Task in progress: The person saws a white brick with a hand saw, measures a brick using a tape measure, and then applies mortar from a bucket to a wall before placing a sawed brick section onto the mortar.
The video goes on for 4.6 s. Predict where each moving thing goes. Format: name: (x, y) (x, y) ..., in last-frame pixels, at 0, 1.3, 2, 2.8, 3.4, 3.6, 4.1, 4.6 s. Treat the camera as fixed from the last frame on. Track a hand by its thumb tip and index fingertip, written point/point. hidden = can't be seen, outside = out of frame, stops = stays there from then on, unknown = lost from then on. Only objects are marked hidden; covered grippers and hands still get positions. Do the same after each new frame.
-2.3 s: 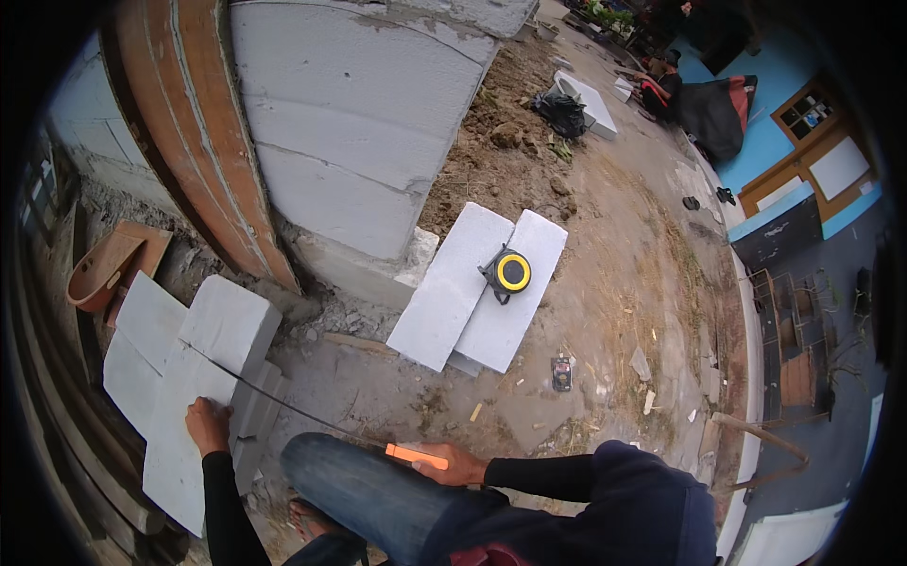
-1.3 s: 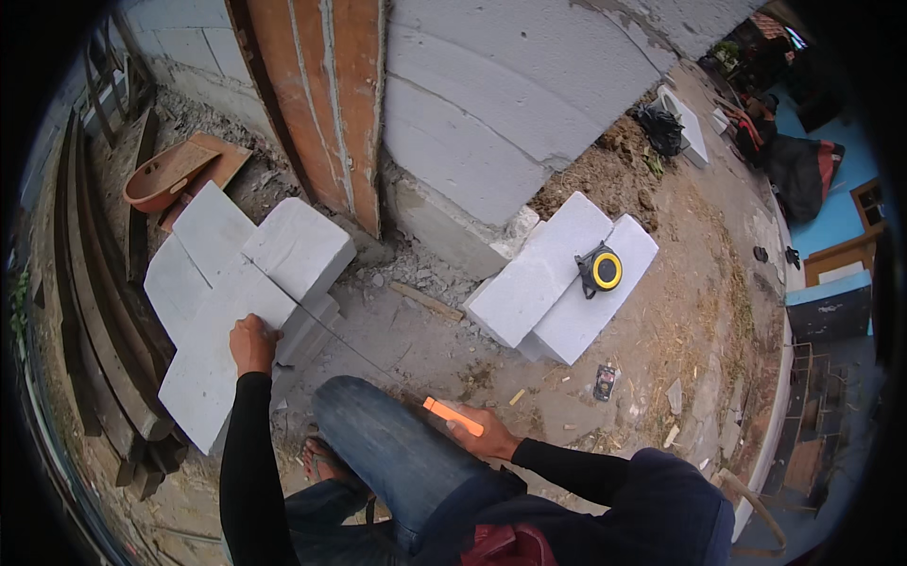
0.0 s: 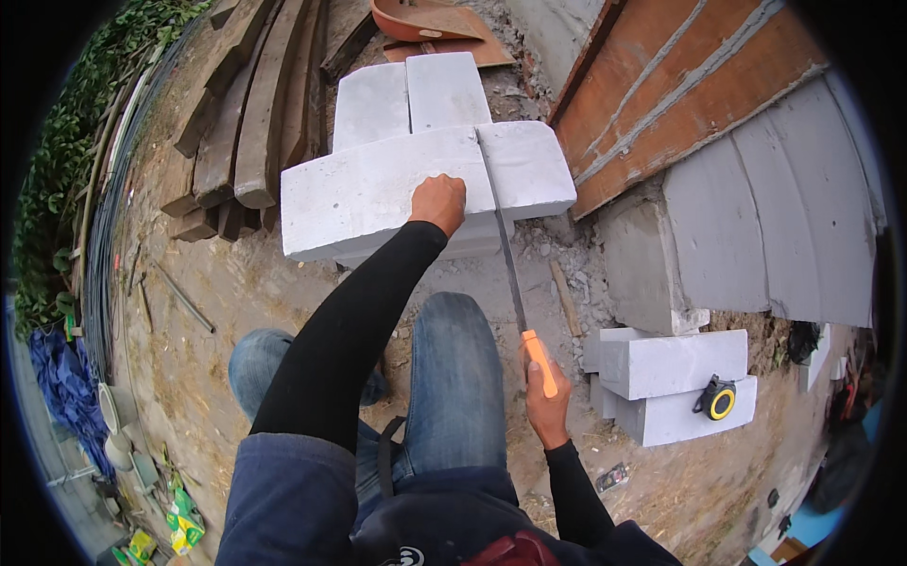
hand saw with orange handle: (516, 297) (543, 418) (541, 366) stops
long white brick: (422, 181) (428, 181) (427, 190) (439, 173) (450, 207) (456, 196) (449, 208) (449, 208)
yellow and black tape measure: (719, 400) (719, 400) (719, 400) (719, 400) (719, 400) (719, 400) (725, 405) (493, 275)
left hand: (458, 215)/(448, 202) (297, 191)/(288, 195) (308, 173)/(301, 193) (255, 190)/(277, 192) (307, 274)/(297, 265) (312, 259)/(302, 254) (280, 232)/(270, 221) (471, 271)/(482, 222)
right hand: (534, 364)/(536, 347) (557, 328)/(565, 318) (551, 121)/(569, 139) (583, 164)/(604, 180) (562, 246)/(577, 249) (563, 235)/(578, 243) (711, 394)/(738, 387) (495, 269)/(498, 253)

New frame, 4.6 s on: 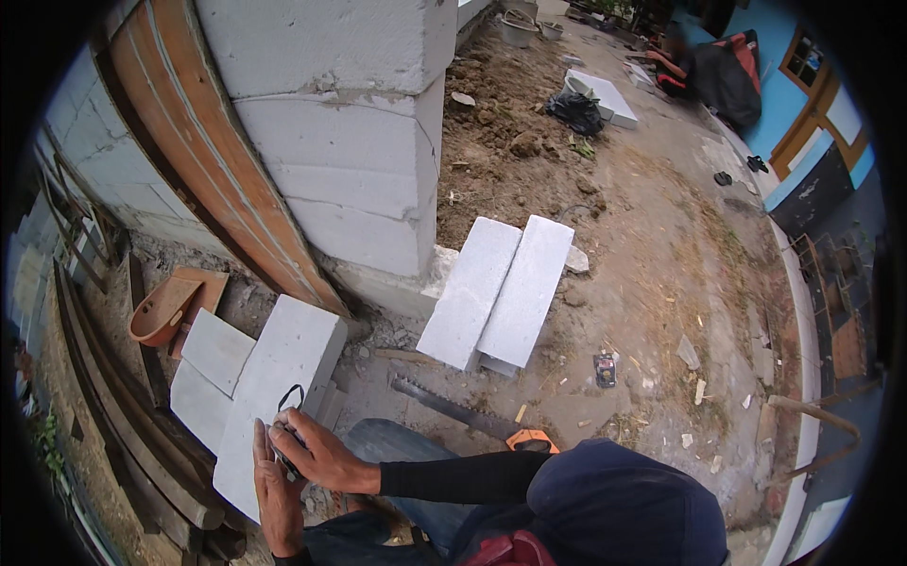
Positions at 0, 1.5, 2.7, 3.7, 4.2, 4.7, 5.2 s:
yellow and black tape measure: (283, 441) (271, 547) (263, 532) (271, 530) (269, 530) (238, 530) (237, 536)
left hand: (255, 459)/(259, 425) (262, 523)/(272, 529) (243, 508)/(247, 506) (242, 507)/(250, 512) (241, 505)/(249, 508) (240, 510)/(248, 518) (244, 517)/(251, 527)
right hand: (279, 439)/(279, 428) (247, 362)/(253, 364) (277, 334)/(269, 332) (284, 334)/(275, 333) (285, 336)/(277, 334) (271, 346)/(266, 343) (281, 349)/(279, 345)

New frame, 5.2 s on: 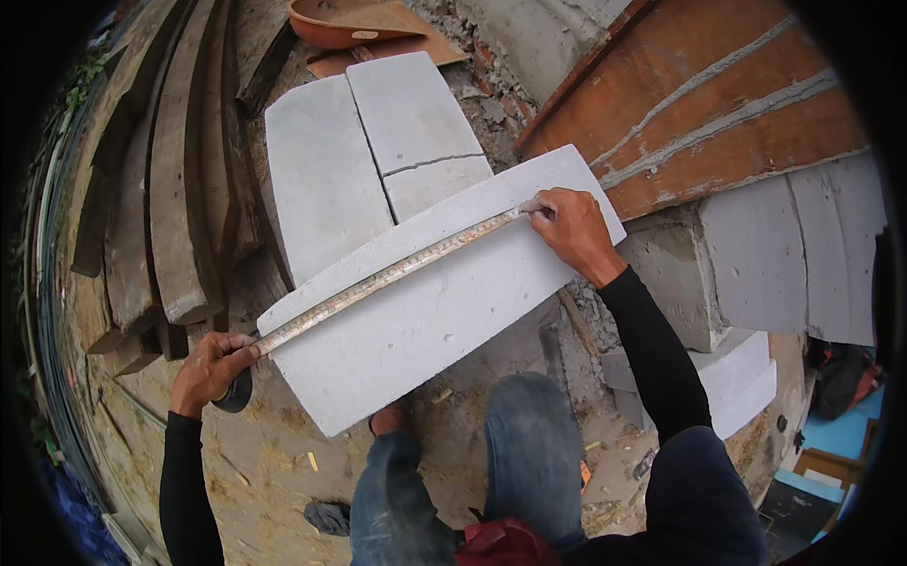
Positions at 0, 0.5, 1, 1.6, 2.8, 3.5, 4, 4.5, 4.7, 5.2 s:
hand saw with orange handle: (561, 385) (561, 385) (561, 385) (561, 385) (561, 385) (561, 385) (537, 410) (561, 425) (597, 451) (608, 340)
long white brick: (442, 290) (442, 290) (442, 290) (442, 290) (442, 290) (442, 290) (442, 290) (442, 290) (442, 290) (450, 270)
yellow and black tape measure: (232, 389) (292, 460) (295, 457) (294, 465) (697, 431) (768, 387) stops
left hand: (256, 353)/(253, 369) (309, 427)/(307, 440) (312, 425)/(311, 436) (302, 426)/(300, 441) (701, 478)/(739, 375) (432, 262)/(377, 203) (380, 272)/(335, 232) (363, 288)/(314, 240) (423, 254)/(375, 217) (473, 266)/(436, 225)
right hand: (541, 216)/(539, 208) (581, 285)/(573, 271) (584, 285)/(577, 269) (563, 286)/(558, 274) (712, 437)/(683, 395) (647, 458)/(659, 448) (538, 484)/(545, 474) (570, 502)/(580, 496) (594, 522)/(605, 517) (634, 438)/(635, 441)

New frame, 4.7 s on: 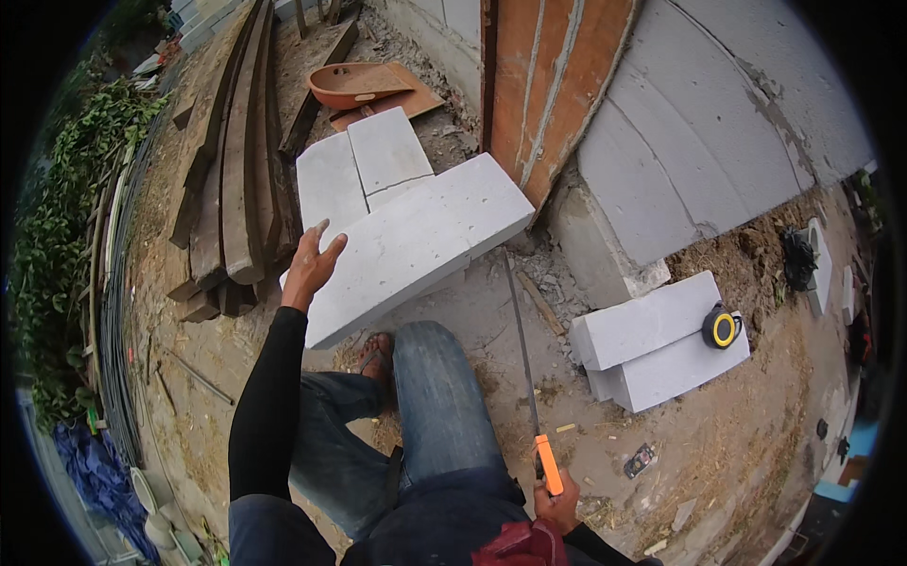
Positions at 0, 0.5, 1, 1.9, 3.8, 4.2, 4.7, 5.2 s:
hand saw with orange handle: (533, 408) (504, 288) (490, 274) (452, 283) (477, 333) (480, 345) (470, 319) (456, 286)
long white brick: (411, 243) (383, 255) (385, 251) (376, 246) stops
left hand: (343, 235)/(325, 221) (394, 247)/(367, 223) (399, 303)/(383, 258) (387, 219)/(357, 200) unknown
right hand: (534, 484)/(546, 480) (529, 373)/(537, 380) (518, 350)/(521, 356) (471, 346)/(479, 356) (495, 412)/(506, 422) (496, 413)/(508, 424) (488, 391)/(499, 403) (477, 361)/(489, 374)

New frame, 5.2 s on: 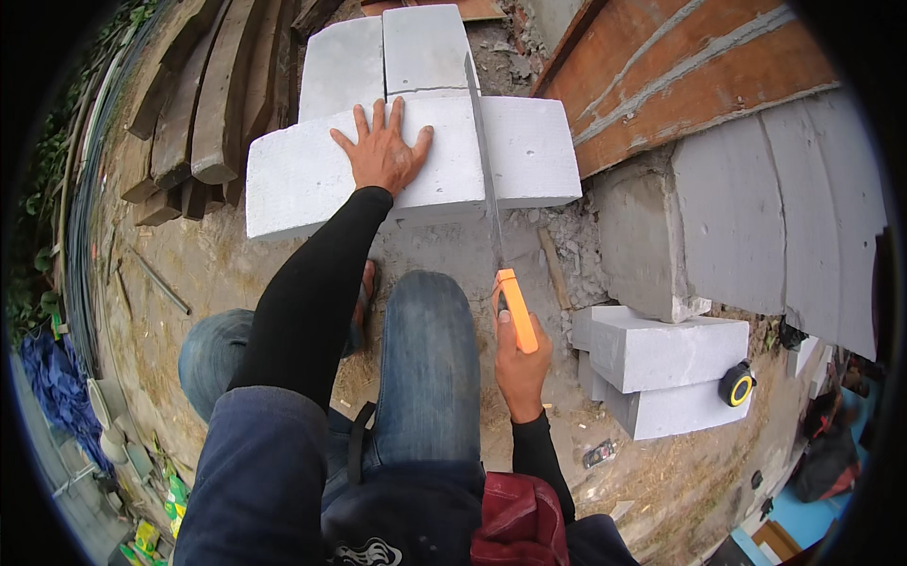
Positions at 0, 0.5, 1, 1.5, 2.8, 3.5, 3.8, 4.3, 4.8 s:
hand saw with orange handle: (496, 233) (497, 222) (495, 228) (496, 245) (492, 209) (503, 322) (496, 227) (498, 241) (495, 238)
right hand: (503, 336)/(510, 353) (503, 322)/(510, 340) (501, 325)/(506, 342) (500, 330)/(504, 349) (502, 303)/(506, 321) (505, 398)/(507, 396) (502, 320)/(507, 335) (502, 331)/(505, 340) (502, 323)/(505, 328)

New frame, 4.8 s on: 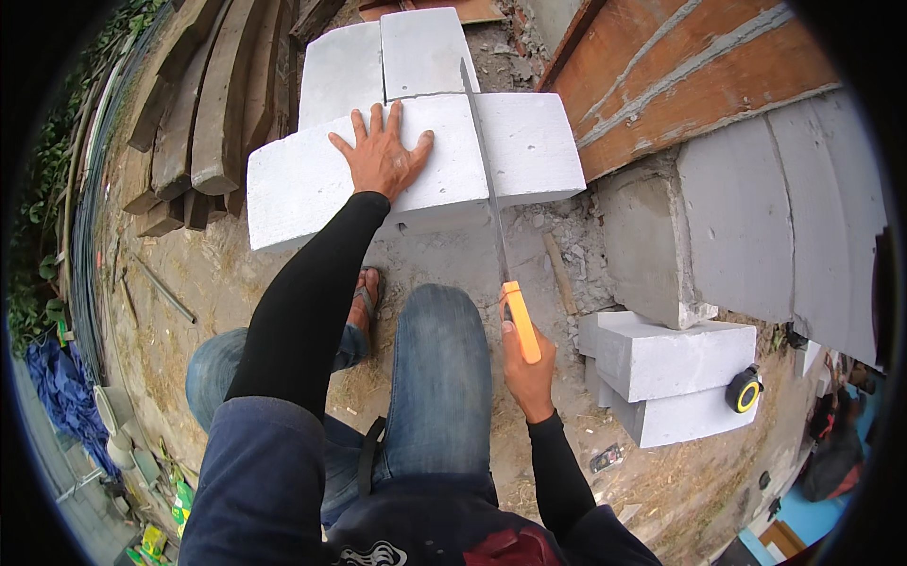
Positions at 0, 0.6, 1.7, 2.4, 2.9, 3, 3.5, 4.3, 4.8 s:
hand saw with orange handle: (500, 245) (508, 329) (494, 257) (502, 316) (506, 209) (498, 211) (506, 330) (502, 261) (501, 298)
left hand: (430, 138)/(394, 102) (431, 138)/(395, 102) (423, 135)/(390, 99) (422, 136)/(387, 100) (437, 121)/(401, 91) (438, 110)/(405, 84) (454, 127)/(427, 97) stops
right hand: (508, 332)/(511, 337) (511, 402)/(513, 403) (506, 350)/(509, 362) (508, 392)/(512, 399) (520, 283)/(528, 286) (514, 282)/(520, 287) (506, 412)/(514, 419) (507, 341)/(513, 359) (505, 373)/(511, 386)

